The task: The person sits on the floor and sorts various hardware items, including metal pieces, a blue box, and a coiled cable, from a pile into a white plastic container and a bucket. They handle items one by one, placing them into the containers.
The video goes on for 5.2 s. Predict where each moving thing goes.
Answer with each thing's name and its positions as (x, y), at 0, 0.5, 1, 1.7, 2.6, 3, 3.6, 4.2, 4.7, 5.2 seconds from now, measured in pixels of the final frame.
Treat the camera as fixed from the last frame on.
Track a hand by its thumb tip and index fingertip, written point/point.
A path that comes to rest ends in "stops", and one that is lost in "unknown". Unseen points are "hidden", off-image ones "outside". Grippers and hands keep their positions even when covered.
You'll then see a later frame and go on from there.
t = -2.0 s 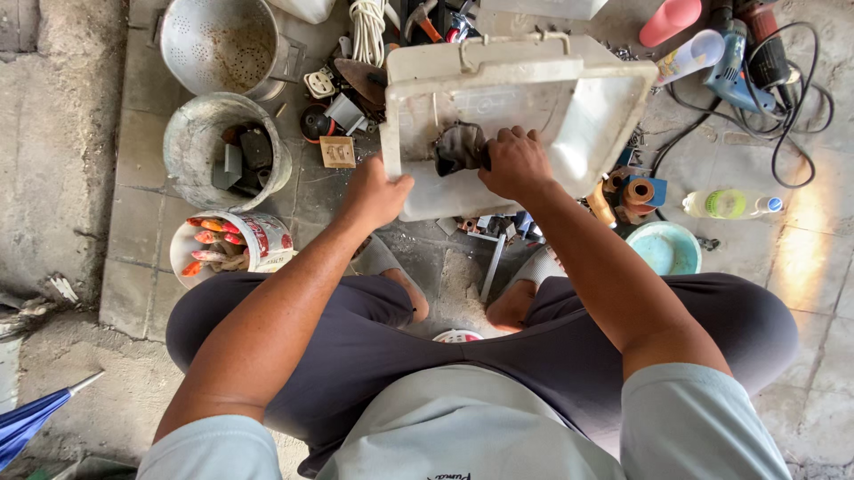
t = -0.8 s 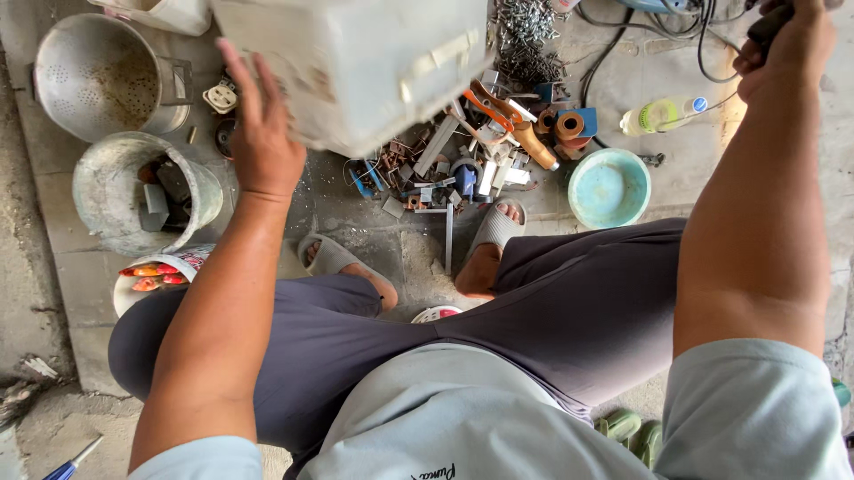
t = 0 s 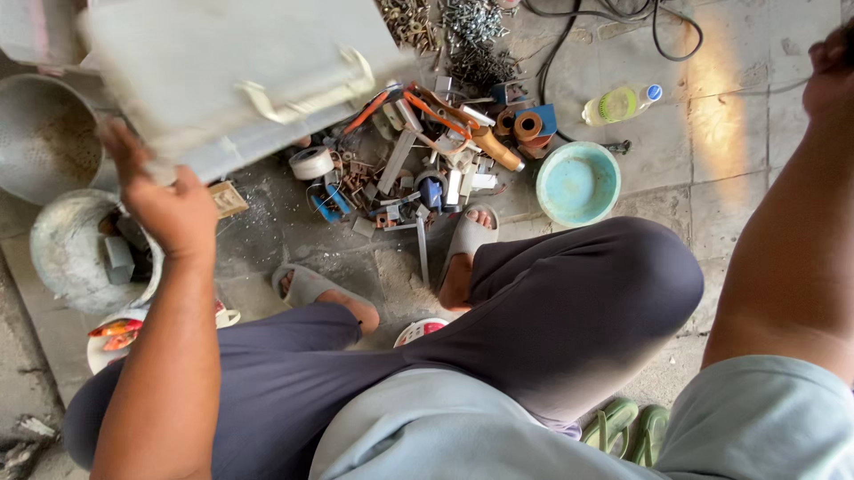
white plastic container: (247, 73) (277, 72) (332, 114) (352, 126) (359, 130) (364, 132) (364, 133) stops
dark rag: (841, 43) (693, 69) (598, 81) stops
rusty round-eyed metal bracket: (528, 125) (528, 125) (528, 125) (493, 48) (438, 147) stops
blue metal bracket: (507, 95) (507, 95) (507, 95) (507, 95) (507, 95) (507, 95) (400, 104) (399, 115) stops
blue metal bracket: (544, 120) (544, 120) (544, 120) (544, 120) (544, 120) (544, 120) (544, 120) (544, 120) (534, 111) (515, 3)
left hand: (167, 167)/(117, 125) (242, 168)/(239, 163) (272, 181)/(273, 181) (292, 184)/(282, 182) (300, 186)/(281, 180) stops
right hand: (853, 20)/(851, 18) (707, 122)/(723, 108) (565, 78)/(570, 56) (477, 63)/(500, 45) (534, 112)/(563, 80) (533, 130)/(565, 100) (415, 133)/(408, 79) (405, 130)/(426, 95) (547, 133)/(551, 76) (498, 21)/outside

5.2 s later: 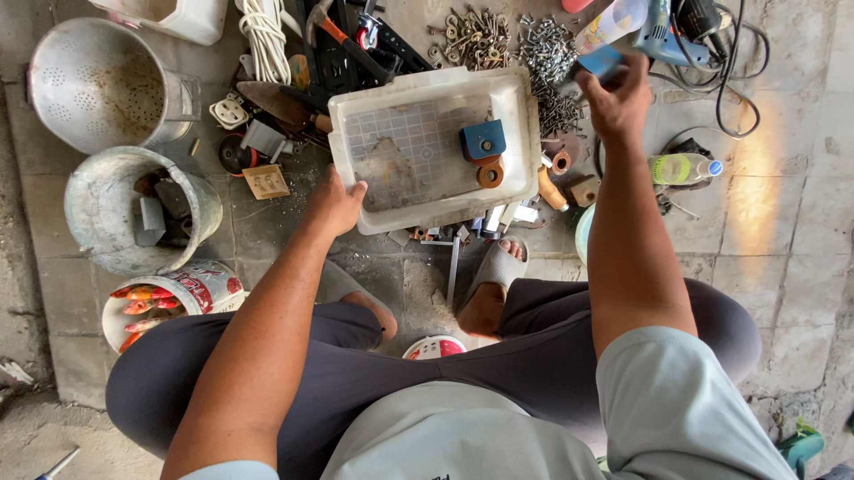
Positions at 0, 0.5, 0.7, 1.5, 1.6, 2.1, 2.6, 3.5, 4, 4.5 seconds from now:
blue metal bracket: (600, 63) (442, 121) (444, 123) (472, 107) stops
rusty round-eyed metal bracket: (562, 161) (562, 161) (562, 161) (562, 161) (562, 161) (560, 159) (529, 164) (467, 174) stops
brown square metal bracket: (584, 191) (584, 191) (584, 191) (584, 191) (584, 191) (584, 191) (584, 191) (584, 191) (577, 184) (506, 133)
right hand: (582, 75)/(614, 62) (428, 153)/(458, 88) (437, 154)/(459, 106) (452, 133)/(473, 100) (454, 132)/(472, 110) (569, 160)/(572, 138) (584, 125)/(601, 124) (587, 106)/(585, 115) (584, 180)/(595, 176) (511, 120)/(508, 110)

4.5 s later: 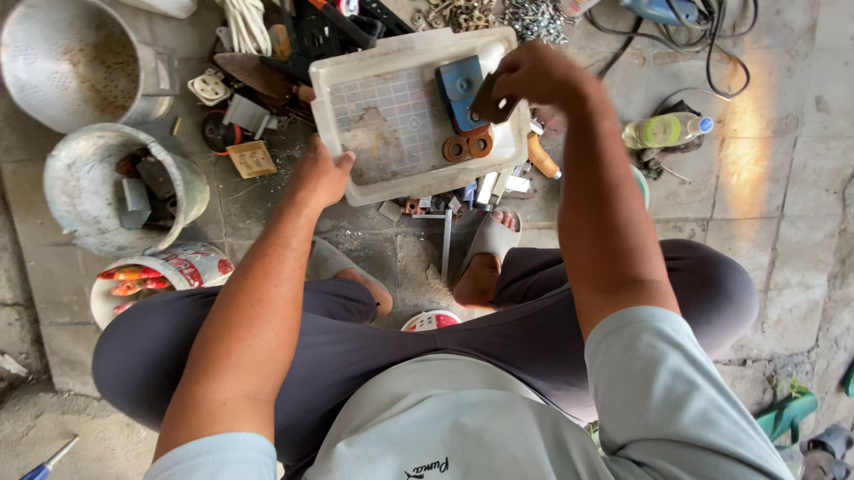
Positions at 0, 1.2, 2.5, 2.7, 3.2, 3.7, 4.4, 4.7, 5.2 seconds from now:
white plastic container: (419, 115) (333, 83) (364, 89) (369, 95) (367, 101) (372, 108) (372, 107) (372, 106) (367, 93)
brown square metal bracket: (492, 100) (274, 145) stops
blue metal bracket: hidden (357, 182) (363, 173) (366, 215) (365, 110) (351, 85) stops
right hand: (498, 90)/(495, 81) outside/(483, 3) (382, 194)/(365, 176) (397, 212)/(366, 178) (415, 102)/(400, 69) (405, 120)/(395, 121) (478, 182)/(480, 156) (476, 183)/(482, 162) (473, 187)/(476, 164)

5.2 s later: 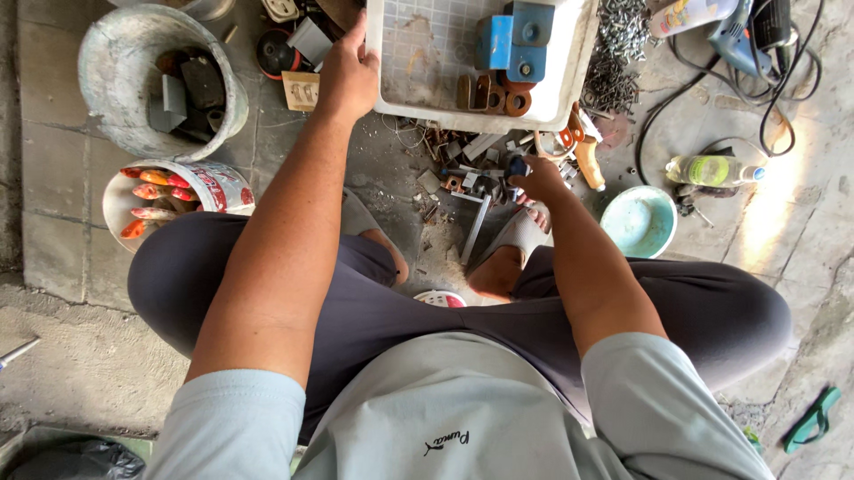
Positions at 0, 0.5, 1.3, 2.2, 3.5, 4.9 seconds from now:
blue and black plastic part: (518, 169) (532, 179) (550, 106) (359, 19) (176, 64) (176, 64)
left hand: (375, 52)/(361, 8) (374, 53)/(363, 10) (377, 52)/(364, 9) (375, 40)/(372, 44) (343, 83)/(352, 95) (329, 74)/(287, 38)
right hand: (513, 183)/(520, 161) (547, 180)/(535, 157) (586, 80)/(535, 82) (462, 68)/(470, 7) (470, 175)/(471, 167) (479, 171)/(475, 183)

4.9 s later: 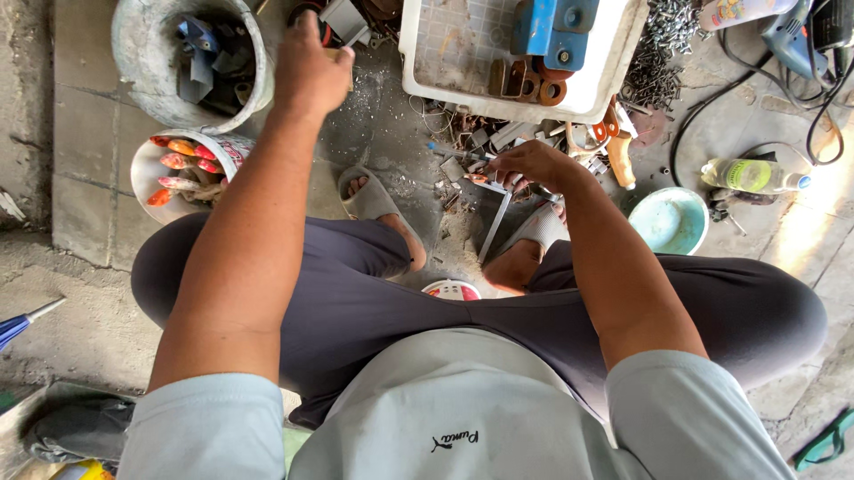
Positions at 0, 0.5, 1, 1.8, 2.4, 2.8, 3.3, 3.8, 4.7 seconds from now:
syringe with blue cap: hidden (477, 142) (447, 137) (460, 57) (464, 76) outside hidden hidden hidden
small orange and white piece: hidden hidden (476, 178) (476, 178) (476, 178) (450, 168) (419, 156) (334, 94) (260, 1)
left hand: (346, 54)/(304, 16) (389, 76)/(350, 41) (424, 111)/(407, 134) (404, 66)/(378, 21) (446, 70)/(439, 73) outside/(161, 9) (279, 5)/(249, 8) (339, 99)/(345, 94) (242, 6)/outside
right hand: (498, 161)/(494, 172) (517, 154)/(517, 166) (494, 147)/(487, 154) (499, 83)/(500, 85) (491, 73)/(486, 88) (472, 193)/(470, 188) (427, 174)/(423, 155) (376, 113)/(360, 103) (563, 128)/(553, 127)

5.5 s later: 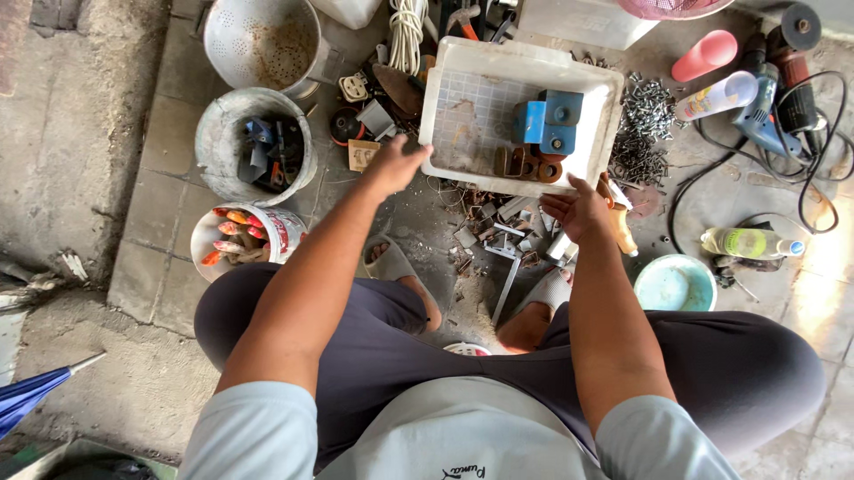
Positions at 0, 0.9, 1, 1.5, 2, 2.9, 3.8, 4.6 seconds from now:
white plastic container: (520, 117) (446, 66) (451, 68) (451, 87) stops
gray rectangular metal bar: (514, 207) (514, 207) (514, 207) (514, 207) (521, 191) (364, 149) (288, 131) (288, 131)
worn gray bucket: (255, 147) (255, 147) (255, 147) (255, 147) (255, 147) (255, 147) (267, 140) (348, 166)
left hand: (428, 147)/(402, 133) (380, 87)/(343, 62) (394, 96)/(358, 66) (421, 150)/(384, 89) (444, 187)/(424, 143) (353, 154)/(346, 155) (334, 180)/(313, 158) (440, 197)/(427, 163)
right hand: (574, 178)/(568, 180) (533, 76)/(523, 85) (530, 82)/(525, 89) (543, 154)/(542, 155) (526, 196)/(526, 200) (494, 189)/(489, 194) (502, 229)/(529, 204) (510, 219)/(519, 216)

